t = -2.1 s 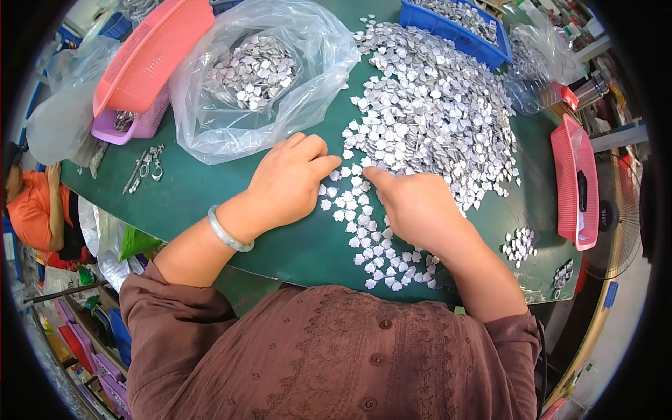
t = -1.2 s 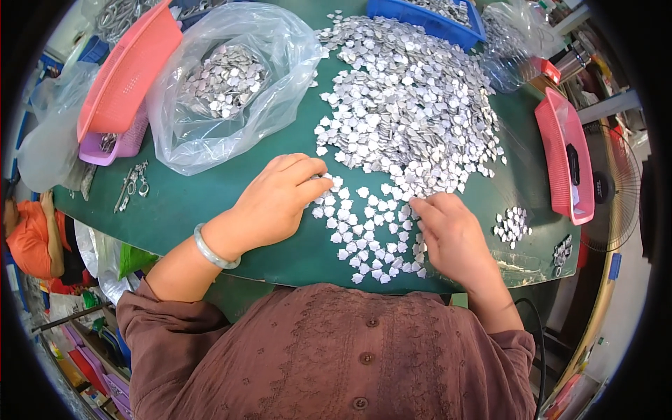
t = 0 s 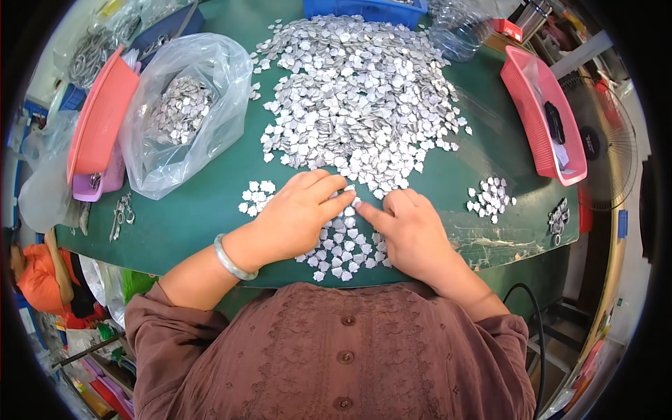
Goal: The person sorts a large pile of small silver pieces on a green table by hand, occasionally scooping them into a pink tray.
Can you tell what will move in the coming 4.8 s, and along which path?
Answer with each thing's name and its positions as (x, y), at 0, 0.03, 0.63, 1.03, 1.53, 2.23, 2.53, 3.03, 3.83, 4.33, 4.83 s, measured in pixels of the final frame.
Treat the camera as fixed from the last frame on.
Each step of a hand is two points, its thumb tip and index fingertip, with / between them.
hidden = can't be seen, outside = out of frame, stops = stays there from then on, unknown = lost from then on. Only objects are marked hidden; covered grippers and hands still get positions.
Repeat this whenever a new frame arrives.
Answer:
small silver leaf-shaped piece: (378, 193) (378, 193) (370, 185) (368, 185) (369, 187) (458, 175) (500, 204) hidden hidden hidden hidden
small silver leaf-shaped piece: hidden hidden hidden hidden hidden hidden hidden (385, 191) (385, 191) (401, 193) hidden
left hand: (318, 212)/(348, 195) (319, 213)/(349, 197) (324, 213)/(344, 204) (317, 207)/(339, 198) (309, 198)/(334, 189) (336, 180)/(340, 171) (332, 184)/(339, 179) (327, 202)/(341, 193) (346, 214)/(364, 207) (343, 217)/(367, 209) (331, 205)/(353, 200)
right hand: (388, 227)/(367, 200) (389, 227)/(368, 199) (375, 193)/(379, 191) (374, 187)/(376, 185) (373, 190)/(374, 184) (462, 178)/(469, 178) (504, 204)/(507, 203) (412, 224)/(391, 209) (403, 213)/(390, 200) (410, 200)/(409, 197) (442, 204)/(436, 196)

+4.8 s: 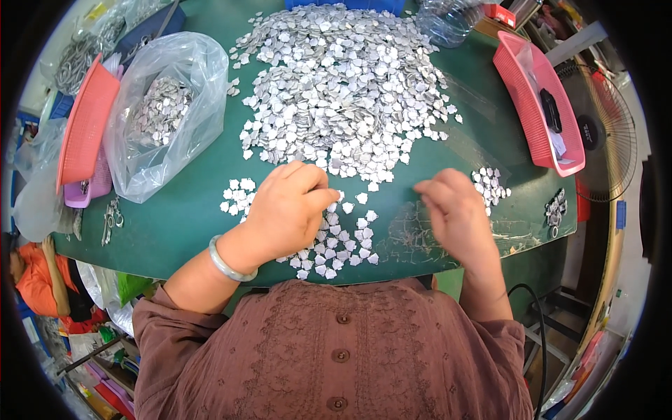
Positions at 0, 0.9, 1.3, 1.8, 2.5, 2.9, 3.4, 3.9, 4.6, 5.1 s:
left hand: (312, 201)/(334, 196) (329, 210)/(354, 197) (334, 207)/(361, 194) (333, 206)/(356, 195) (331, 196)/(364, 184) (330, 194)/(364, 178) (326, 197)/(353, 181) (327, 197)/(351, 186) (310, 186)/(332, 177) (315, 195)/(342, 186)
right hand: (431, 197)/(424, 188) (406, 211)/(385, 194) (401, 213)/(382, 197) (409, 201)/(388, 186) (410, 198)/(386, 177) (411, 202)/(384, 183) (410, 202)/(386, 189) (398, 205)/(373, 191) (394, 210)/(369, 196) (396, 198)/(374, 179)

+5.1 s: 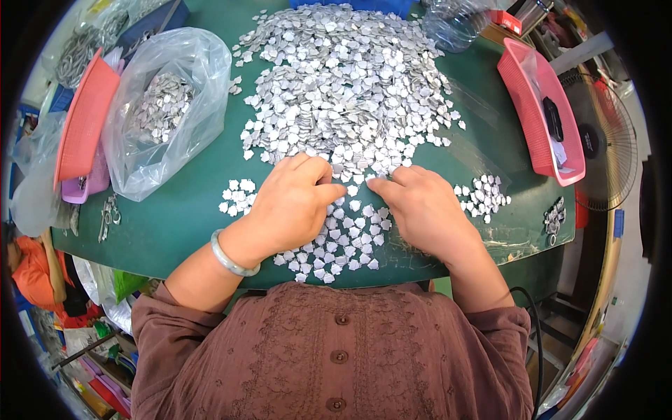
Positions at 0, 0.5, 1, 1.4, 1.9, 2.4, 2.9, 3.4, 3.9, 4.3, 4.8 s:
small silver leaf-shaped piece: hidden hidden hidden hidden hidden hidden (370, 183) (365, 186) (416, 173) (457, 190) hidden
left hand: (315, 198)/(343, 189) (315, 198)/(343, 191) (310, 195)/(338, 186) (308, 195)/(335, 185) (298, 187)/(324, 177) (293, 197)/(319, 193) (292, 197)/(319, 192) (332, 178)/(332, 170) (343, 192)/(359, 178) (353, 193)/(361, 185) (339, 226)/(349, 210)
right hand: (396, 203)/(374, 182) (392, 209)/(366, 190) (393, 205)/(367, 185) (400, 204)/(380, 187) (397, 221)/(382, 209) (382, 199)/(356, 174) (395, 198)/(376, 181) (372, 192)/(367, 184) (426, 178)/(427, 177) (462, 186)/(465, 183) (396, 225)/(372, 203)

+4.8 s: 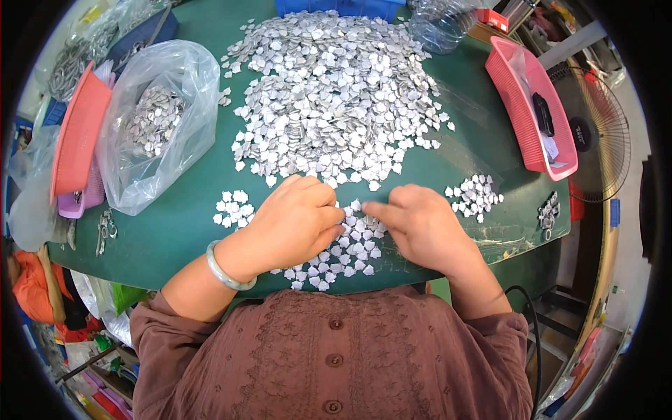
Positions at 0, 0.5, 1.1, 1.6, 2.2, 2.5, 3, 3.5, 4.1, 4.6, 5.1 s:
left hand: (333, 232)/(342, 216) (340, 228)/(354, 213) (333, 211)/(347, 198) (337, 209)/(345, 195) (341, 220)/(353, 207) (336, 205)/(352, 181) (333, 216)/(354, 197) (334, 217)/(355, 200) (337, 219)/(354, 196) (337, 219)/(354, 198) (337, 213)/(349, 193)
right hand: (389, 229)/(364, 209) (406, 204)/(387, 182) (401, 210)/(380, 196) (410, 194)/(399, 182) (402, 204)/(380, 188) (397, 196)/(377, 179) (405, 205)/(385, 189) (408, 218)/(388, 203) (411, 195)/(390, 176) (411, 189)/(390, 168) (416, 179)/(395, 165)

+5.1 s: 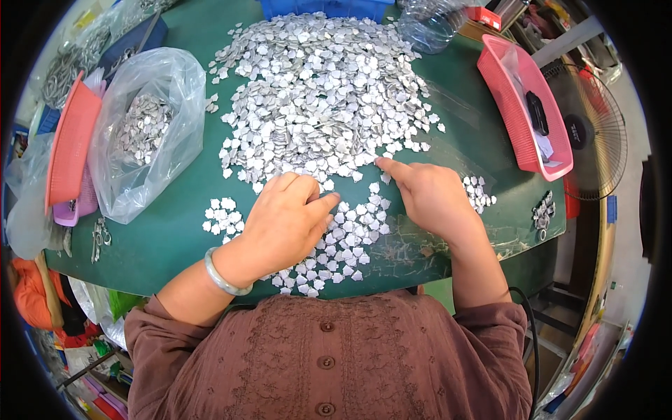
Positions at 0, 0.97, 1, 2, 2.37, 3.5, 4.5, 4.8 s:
small silver leaf-shaped piece: (385, 177) (379, 180) (379, 180) (384, 196) (388, 190) hidden hidden hidden
right hand: (405, 182)/(384, 168) (385, 179)/(388, 177) (385, 179)/(389, 178) (392, 206)/(386, 195) (395, 189)/(396, 186) (349, 204)/(341, 195) (389, 178)/(387, 177) (371, 191)/(372, 185)

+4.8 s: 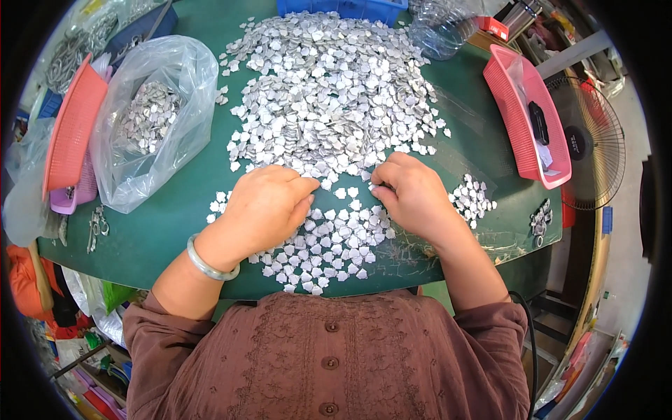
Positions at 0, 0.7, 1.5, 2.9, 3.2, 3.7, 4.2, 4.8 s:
small silver leaf-shaped piece: hidden hidden hidden hidden (327, 175) (327, 190) (337, 192) hidden
left hand: (306, 198)/(314, 186) (308, 203)/(322, 186) (272, 181)/(287, 171) (282, 203)/(299, 193) (288, 203)/(308, 191) (292, 209)/(315, 200) (291, 207)/(312, 201) (302, 199)/(323, 184)
right hand: (377, 191)/(378, 185) (430, 177)/(422, 169) (380, 211)/(353, 195) (356, 196)/(327, 177) (366, 197)/(337, 178) (346, 195)/(340, 192) (352, 194)/(347, 193) (436, 174)/(422, 163)

